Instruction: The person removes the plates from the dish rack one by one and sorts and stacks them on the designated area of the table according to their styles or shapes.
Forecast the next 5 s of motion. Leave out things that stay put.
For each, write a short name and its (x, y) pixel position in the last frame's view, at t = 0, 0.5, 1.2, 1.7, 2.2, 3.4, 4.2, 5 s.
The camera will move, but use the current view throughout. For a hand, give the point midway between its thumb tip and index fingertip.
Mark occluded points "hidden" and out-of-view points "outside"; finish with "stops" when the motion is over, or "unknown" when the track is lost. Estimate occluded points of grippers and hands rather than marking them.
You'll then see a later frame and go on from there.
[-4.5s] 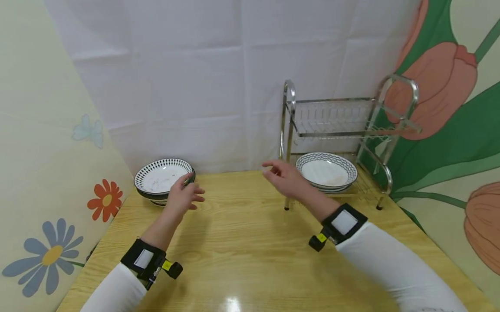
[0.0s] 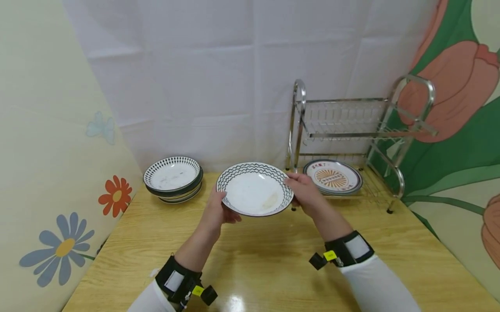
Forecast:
white plate with black wavy rim pattern: (255, 189) (256, 190) (252, 177) (249, 170) (245, 177) stops
left hand: (235, 186) (238, 191) (234, 179) (235, 174) (235, 181) (235, 189) (233, 181) (264, 194)
right hand: (293, 177) (294, 178) (286, 184) (269, 201) (264, 213) (262, 217) (283, 205) (357, 160)

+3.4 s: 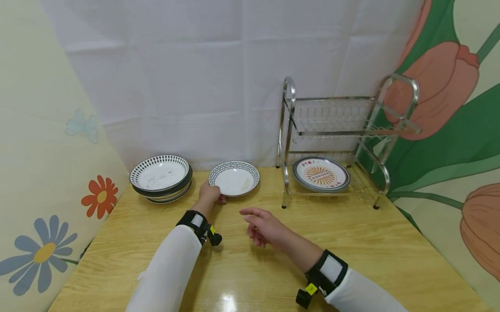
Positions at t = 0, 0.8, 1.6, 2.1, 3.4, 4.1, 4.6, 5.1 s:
plate with orange sunburst design: (321, 174) (321, 174) (321, 174) (321, 174) (326, 173) (331, 164) (328, 173) (276, 186)
left hand: (226, 188) (223, 179) (254, 193) (258, 198) (254, 201) (252, 201) (248, 196) (243, 187)
right hand: (252, 215) (274, 203) (345, 158) (355, 173) (363, 169) (366, 162) (359, 164) (309, 169)

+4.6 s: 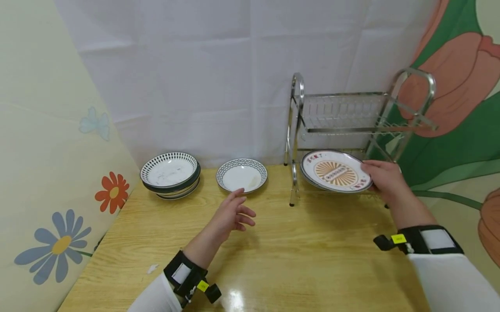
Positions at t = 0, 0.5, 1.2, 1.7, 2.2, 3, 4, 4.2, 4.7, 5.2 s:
plate with orange sunburst design: (337, 172) (283, 184) (254, 185) (253, 184) (246, 166) (239, 171) (239, 178) stops
left hand: (256, 194) (250, 185) (237, 182) (238, 182) (234, 171) (231, 176) (229, 181) (229, 181) (227, 177) (238, 173)
right hand: (370, 162) (317, 167) (291, 172) (288, 172) (278, 184) (258, 215) (258, 218) (258, 218) (262, 214) (302, 178)

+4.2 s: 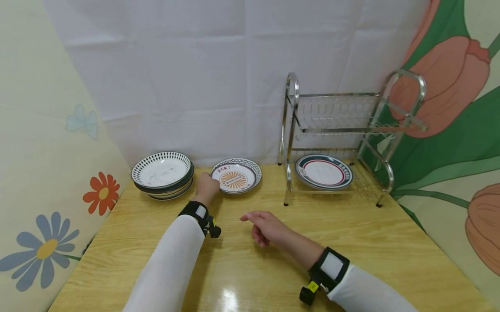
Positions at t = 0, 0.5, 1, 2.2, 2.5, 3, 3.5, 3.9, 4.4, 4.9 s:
plate with teal rim and red ring: (323, 172) (323, 172) (323, 172) (323, 172) (325, 172) (328, 171) (331, 170) (335, 160) (323, 170) (278, 187)
left hand: (223, 181) (221, 177) (232, 173) (299, 204) (301, 205) (297, 205) (297, 202) (293, 195) (277, 184) (263, 187)
right hand: (253, 218) (257, 214) (297, 177) (360, 168) (360, 174) unknown

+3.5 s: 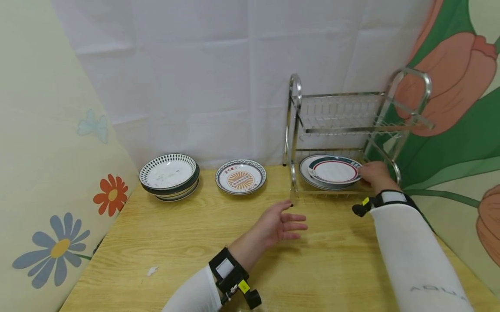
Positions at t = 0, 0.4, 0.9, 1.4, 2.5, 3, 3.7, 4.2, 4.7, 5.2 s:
plate with teal rim and red ring: (335, 170) (339, 160) (326, 170) (281, 187) (243, 170) (232, 167) (231, 176) (235, 178) stops
left hand: (302, 202) (297, 196) (282, 184) (268, 187) (230, 171) (224, 169) (223, 176) (225, 176) (226, 180) (229, 181)
right hand: (371, 174) (375, 159) (360, 159) (314, 170) (273, 173) (241, 209) (241, 217) stops

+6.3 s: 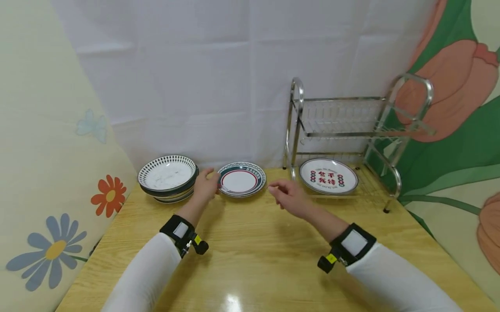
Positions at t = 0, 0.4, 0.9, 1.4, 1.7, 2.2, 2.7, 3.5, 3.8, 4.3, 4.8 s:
white plate with red Chinese characters: (328, 176) (328, 176) (328, 176) (328, 176) (328, 176) (330, 176) (332, 175) (322, 181) (317, 185) (268, 195) (256, 192)
left hand: (226, 170) (247, 180) (265, 191) (266, 195) (264, 197) (262, 198) (262, 200) (258, 194) (253, 188) (250, 192) (236, 184)
right hand: (278, 189) (325, 159) (360, 163) (363, 173) (364, 180) (368, 177) (371, 171) unknown

